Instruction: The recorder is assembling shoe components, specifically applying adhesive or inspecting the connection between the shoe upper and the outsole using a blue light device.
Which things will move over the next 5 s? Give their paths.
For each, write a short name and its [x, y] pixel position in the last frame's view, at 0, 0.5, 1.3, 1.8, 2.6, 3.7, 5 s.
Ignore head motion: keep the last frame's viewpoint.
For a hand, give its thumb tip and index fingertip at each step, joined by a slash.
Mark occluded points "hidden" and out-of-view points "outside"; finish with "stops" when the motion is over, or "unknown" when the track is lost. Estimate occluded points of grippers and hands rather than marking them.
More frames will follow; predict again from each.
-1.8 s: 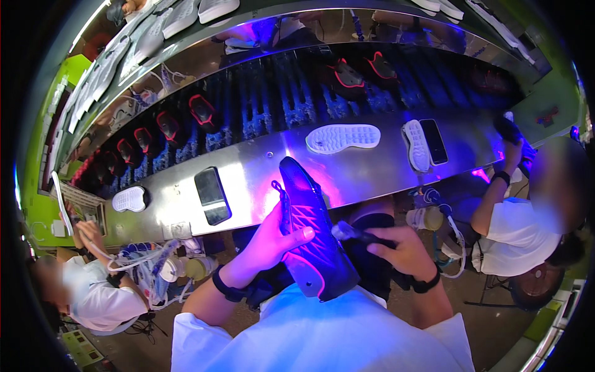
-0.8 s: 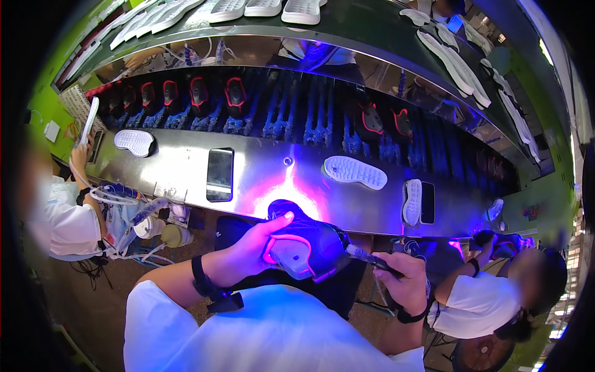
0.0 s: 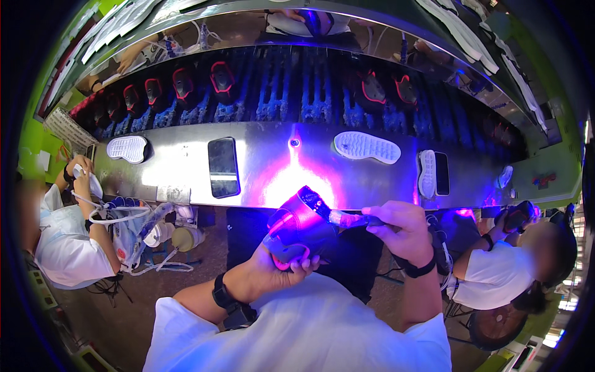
black shoe upper with red trim: [299, 228] [316, 228] [354, 212] [347, 205] hidden [254, 79] [254, 79]
black glue brush with hose: [358, 220] [375, 205] [433, 202] [407, 204] [408, 201] [398, 164] [398, 164]
left hand: [288, 224]/[322, 250] [301, 207]/[319, 208] [356, 240]/[352, 182] [351, 224]/[345, 176] [275, 58]/[266, 50] [263, 286]/[264, 283] [286, 269]/[298, 270]
right hand: [368, 230]/[364, 210] [370, 217]/[369, 198] [405, 213]/[412, 192] [389, 217]/[392, 200] [409, 227]/[403, 216] [377, 272]/[382, 257] [417, 240]/[422, 222]

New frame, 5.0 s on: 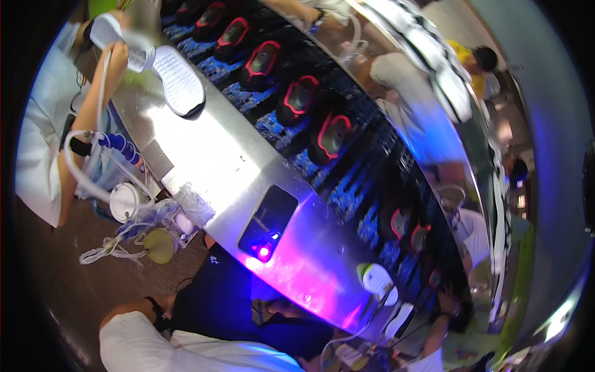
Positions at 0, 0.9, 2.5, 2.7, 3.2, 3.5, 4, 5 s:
black glue brush with hose: [384, 298] [378, 318] [378, 301] [379, 302] [378, 302] [379, 302] [381, 305] [385, 309]
left hand: [203, 304]/[212, 310] [309, 282]/[319, 262] [248, 264]/[250, 258] [252, 267]/[254, 262] [285, 284]/[287, 279] [291, 287]/[292, 282] [245, 285]/[245, 277] [384, 252]/[390, 241]
right hand: [334, 345]/[348, 334] [355, 323]/[368, 317] [360, 303]/[366, 295] [363, 303]/[370, 296] [363, 305]/[369, 297] [366, 303]/[370, 298] [364, 306]/[368, 299] [367, 309]/[373, 302]

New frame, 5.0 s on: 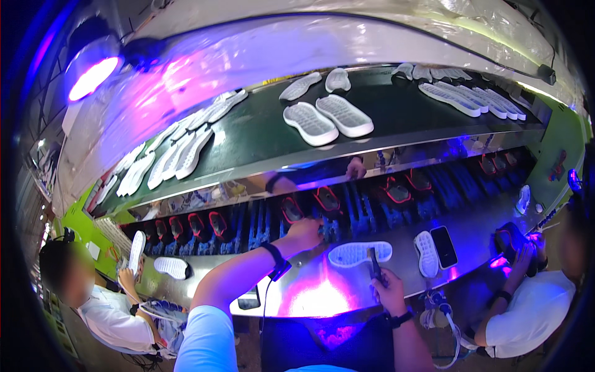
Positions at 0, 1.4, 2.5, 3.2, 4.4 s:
black glue brush with hose: [376, 267] [378, 289] [357, 301] [370, 326] [397, 333]
black shoe upper with red trim: [293, 211] [282, 280] [310, 317] [315, 317] [340, 309]
left hand: [322, 235]/[321, 225] [306, 301]/[277, 263] [320, 348]/[327, 335] [326, 347]/[329, 332] [363, 331]/[354, 300]
right hand: [373, 281]/[374, 272] [379, 297]/[380, 283] [357, 308]/[357, 299] [366, 332]/[366, 322] [394, 343]/[393, 331]

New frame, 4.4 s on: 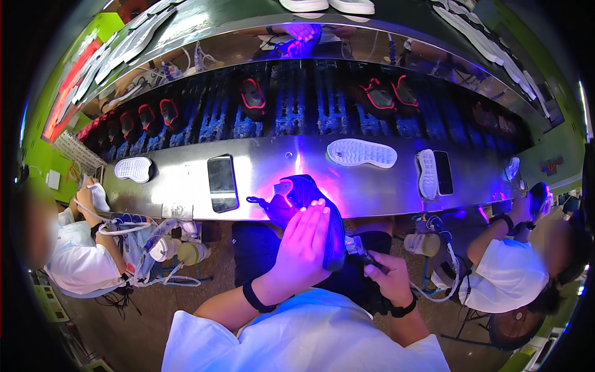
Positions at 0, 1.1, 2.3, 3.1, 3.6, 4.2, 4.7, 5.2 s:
black glue brush with hose: [368, 258] [401, 194] [380, 197] [388, 215] [402, 235] [421, 224] [416, 209] [406, 218]
black shoe upper with red trim: [311, 219] [332, 163] [338, 216] [355, 217] [353, 214] [362, 213] [359, 219] [359, 220]
left hand: [333, 249]/[328, 208] [362, 192]/[347, 137] [342, 248]/[337, 201] [354, 224]/[344, 194] [346, 214]/[334, 189] [339, 196]/[349, 200] [331, 213]/[361, 228] [340, 216]/[386, 250]
right hand: [364, 269]/[363, 253] [397, 205]/[400, 189] [385, 211]/[382, 193] [391, 226]/[389, 209] [405, 244]/[401, 226] [426, 235]/[426, 217] [426, 220]/[423, 201] [406, 226]/[407, 209]

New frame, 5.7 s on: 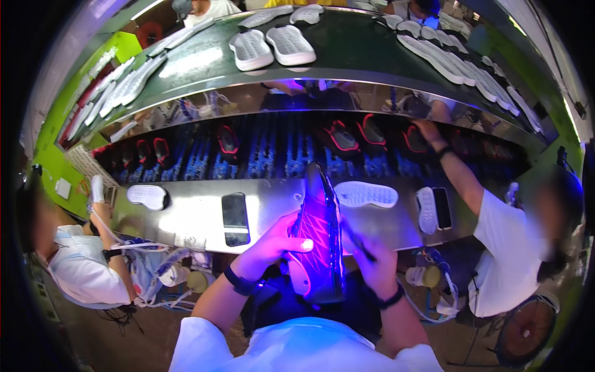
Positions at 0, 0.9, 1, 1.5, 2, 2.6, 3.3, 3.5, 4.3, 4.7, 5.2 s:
black glue brush with hose: [357, 242] [376, 219] [376, 218] [381, 218] [383, 217] [387, 218] [413, 235] [421, 247] [366, 239] [373, 259] [376, 259]
black shoe upper with red trim: [316, 237] [274, 140] [281, 141] stops
black shoe upper with red trim: [372, 131] [372, 131] [372, 131] [372, 131] [372, 131] [362, 150] [335, 238] [336, 232] [333, 267] [335, 266] [340, 267]
black shoe upper with red trim: [342, 139] [342, 139] [342, 139] [343, 144] [324, 145] [329, 139] stops
left hand: [312, 246]/[323, 216] [271, 124]/[264, 126] [280, 132]/[272, 132] [335, 126]/[327, 119] [328, 121]/[322, 115] [361, 138]/[358, 140] [357, 247]/[371, 226] [352, 244]/[373, 217] [336, 297]/[338, 281] [339, 300]/[343, 282] [342, 299]/[348, 282]
right hand: [354, 248]/[357, 234] [373, 236]/[376, 223] [373, 235]/[376, 222] [375, 234]/[379, 222] [378, 231]/[382, 220] [382, 231]/[387, 220] [409, 248]/[411, 236] [416, 259]/[419, 247] [369, 247]/[369, 239] [372, 267]/[371, 259] [377, 268]/[377, 259]

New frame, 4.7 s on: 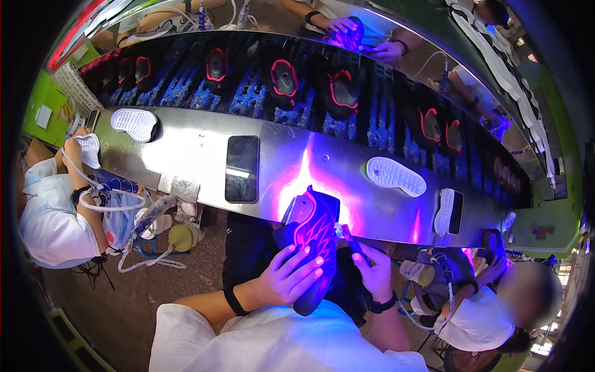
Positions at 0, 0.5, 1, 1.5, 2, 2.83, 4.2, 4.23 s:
black glue brush with hose: [356, 246] [359, 247] [366, 263] [381, 276] [391, 292] [425, 277] [435, 230] [435, 230]
black shoe upper with red trim: [313, 247] [317, 249] [328, 249] [341, 248] [360, 248] [381, 233] [387, 238] [387, 238]
left hand: [308, 287]/[318, 269] [312, 286]/[323, 270] [324, 281]/[336, 262] [346, 287]/[364, 257] [373, 275]/[384, 243] [403, 257]/[410, 213] [383, 274]/[394, 216] [385, 277]/[394, 219]
right hand: [353, 255]/[354, 245] [358, 258]/[360, 247] [367, 272]/[365, 259] [381, 285]/[377, 273] [387, 301]/[384, 289] [421, 291]/[428, 277] [433, 243]/[434, 222] [433, 243]/[434, 223]

